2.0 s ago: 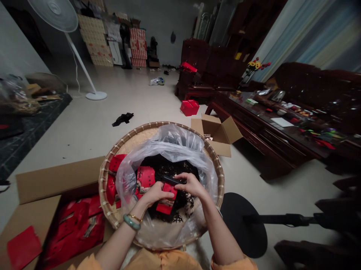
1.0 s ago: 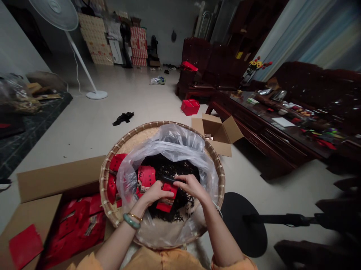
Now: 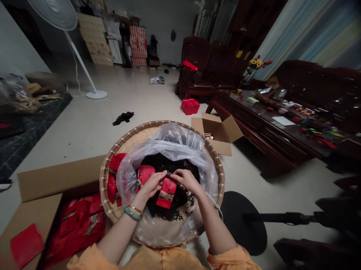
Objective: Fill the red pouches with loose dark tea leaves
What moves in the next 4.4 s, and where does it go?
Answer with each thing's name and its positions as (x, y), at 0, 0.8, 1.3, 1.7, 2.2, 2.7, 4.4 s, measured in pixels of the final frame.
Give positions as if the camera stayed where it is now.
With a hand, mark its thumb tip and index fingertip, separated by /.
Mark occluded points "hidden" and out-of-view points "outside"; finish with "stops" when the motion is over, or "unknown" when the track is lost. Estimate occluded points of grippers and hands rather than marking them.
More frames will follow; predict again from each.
black handheld heat sealer: (171, 175) (171, 173) (173, 174) (171, 175) (170, 175) (170, 175) (184, 180)
red tea pouch: (166, 194) (166, 191) (166, 189) (164, 191) (163, 192) (163, 192) (94, 193)
red tea pouch: (146, 175) (146, 175) (146, 175) (146, 175) (146, 175) (146, 175) (148, 182)
left hand: (168, 172)/(169, 177) (169, 175)/(173, 181) (168, 175)/(173, 180) (167, 171)/(172, 173) (167, 171)/(171, 172) (167, 170)/(171, 173) (147, 180)/(148, 172)
right hand: (171, 176)/(171, 178) (172, 172)/(172, 176) (175, 173)/(175, 176) (171, 175)/(173, 177) (171, 176)/(172, 177) (170, 176)/(172, 177) (160, 167)/(157, 162)

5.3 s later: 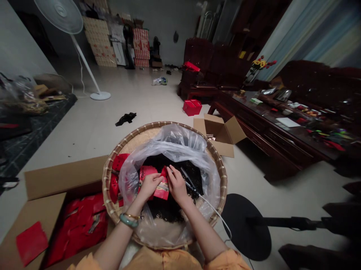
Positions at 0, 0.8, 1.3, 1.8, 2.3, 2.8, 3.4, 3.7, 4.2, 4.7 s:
red tea pouch: (162, 184) (164, 178) (165, 177) (161, 174) (157, 171) (157, 171) (156, 173) (163, 175) (165, 175) (161, 176)
handful of dark tea leaves: hidden hidden hidden hidden hidden (170, 180) (176, 176) (181, 168) (172, 169) hidden
left hand: (164, 178)/(165, 176) (160, 172)/(164, 169) (158, 172)/(159, 162) (161, 180)/(163, 166) (159, 176)/(157, 163) (159, 176)/(156, 164) (159, 178)/(156, 166) (164, 181)/(163, 168) (167, 180)/(165, 167) (166, 176)/(161, 165)
right hand: (169, 178)/(166, 168) (169, 177)/(165, 175) (174, 173)/(165, 174) (179, 171)/(172, 173) (166, 213)/(163, 188) (170, 185)/(166, 177) (184, 167)/(176, 170) (188, 161)/(182, 162) (183, 160)/(171, 160) (178, 170)/(174, 168)

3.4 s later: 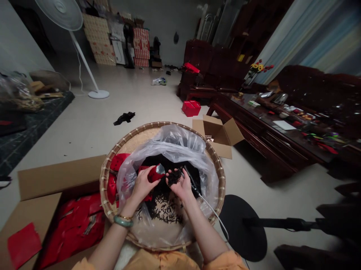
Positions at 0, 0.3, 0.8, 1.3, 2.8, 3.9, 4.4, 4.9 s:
red tea pouch: (156, 174) (162, 175) (165, 176) (160, 177) (162, 177) (167, 187) stops
handful of dark tea leaves: (175, 177) (181, 169) (172, 169) hidden hidden hidden hidden hidden
left hand: (158, 179)/(155, 166) (163, 182)/(162, 169) (167, 181)/(164, 168) (165, 177)/(160, 166) (165, 177)/(159, 163) (169, 181)/(171, 179) (169, 189)/(169, 182) (163, 187)/(170, 180)
right hand: (183, 168)/(176, 171) (188, 162)/(182, 163) (183, 161)/(171, 161) (177, 171)/(173, 169) (176, 174)/(174, 168) (174, 174)/(172, 172) (172, 181)/(170, 183) (171, 189)/(170, 187)

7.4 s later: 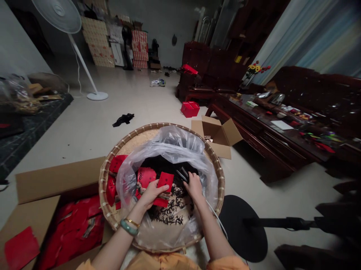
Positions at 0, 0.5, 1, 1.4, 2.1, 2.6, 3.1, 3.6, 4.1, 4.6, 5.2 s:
black handheld heat sealer: (185, 177) (172, 181) (172, 182) (171, 183) (171, 183) (171, 181) (177, 180) (174, 182) (174, 185) (182, 182) (187, 197)
red tea pouch: (164, 188) (164, 195) (164, 197) (163, 198) (163, 199) (162, 197) (163, 195) (163, 198) (161, 199) (159, 192) (164, 199)
left hand: (170, 186)/(167, 184) (173, 191)/(171, 187) (167, 176)/(170, 178) (165, 176)/(168, 178) (165, 177)/(167, 179) (170, 186)/(171, 183) (171, 189)/(171, 187) (172, 190)/(172, 187) (169, 180)/(170, 180) (166, 183)/(164, 177) (167, 181)/(167, 188)
right hand: (185, 182)/(188, 172) (174, 186)/(173, 180) (173, 186)/(172, 181) (172, 186)/(170, 181) (172, 187)/(170, 181) (172, 186)/(171, 181) (178, 185)/(176, 181) (175, 188)/(174, 183) (172, 190)/(171, 185) (180, 189)/(183, 180) (172, 186)/(173, 191)

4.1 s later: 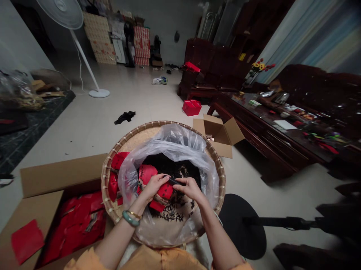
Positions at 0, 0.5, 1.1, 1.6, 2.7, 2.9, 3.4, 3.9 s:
black handheld heat sealer: (177, 182) (183, 180) (190, 193) stops
red tea pouch: (162, 196) (161, 189) (165, 196) (122, 189) hidden hidden hidden hidden
red tea pouch: (148, 175) (148, 175) (148, 175) (148, 175) (148, 176) (148, 176) (148, 179) (153, 183)
left hand: (170, 178)/(171, 178) (167, 180)/(165, 174) (168, 178)/(168, 185) (152, 182)/(150, 176) (147, 183)/(145, 172) (148, 183)/(144, 173) (151, 179)/(151, 179) (156, 176)/(152, 177)
right hand: (173, 187)/(172, 182) (181, 186)/(184, 178) (173, 183)/(174, 188) (163, 178)/(158, 173) (154, 179)/(154, 170) (154, 179)/(155, 170) (157, 176)/(156, 166) (160, 177)/(156, 169)

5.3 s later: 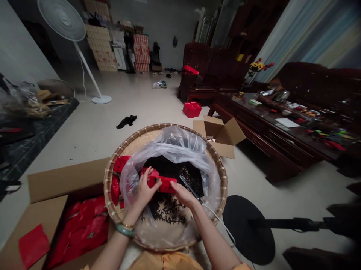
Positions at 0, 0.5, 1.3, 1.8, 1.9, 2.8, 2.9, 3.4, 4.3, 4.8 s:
red tea pouch: (164, 184) (157, 180) (153, 177) (154, 178) (154, 177) (167, 180) (168, 180) (166, 179) (166, 183) (167, 189)
handful of dark tea leaves: hidden hidden hidden (168, 182) (173, 178) (181, 171) (179, 171) (169, 174) hidden hidden
left hand: (161, 182)/(156, 169) (157, 186)/(158, 172) (155, 181)/(152, 170) (156, 181)/(154, 171) (157, 181)/(154, 170) (168, 186)/(167, 173) (169, 185)/(167, 173) (169, 183)/(164, 171) (169, 187)/(166, 173) (171, 182)/(172, 180)
right hand: (171, 181)/(162, 183) (177, 180)/(171, 185) (157, 197)/(159, 177) (166, 186)/(165, 180) (169, 179)/(170, 176) (188, 164)/(181, 162) (188, 163)/(180, 162) (182, 167)/(172, 166) (175, 175)/(173, 171) (174, 180)/(174, 176)

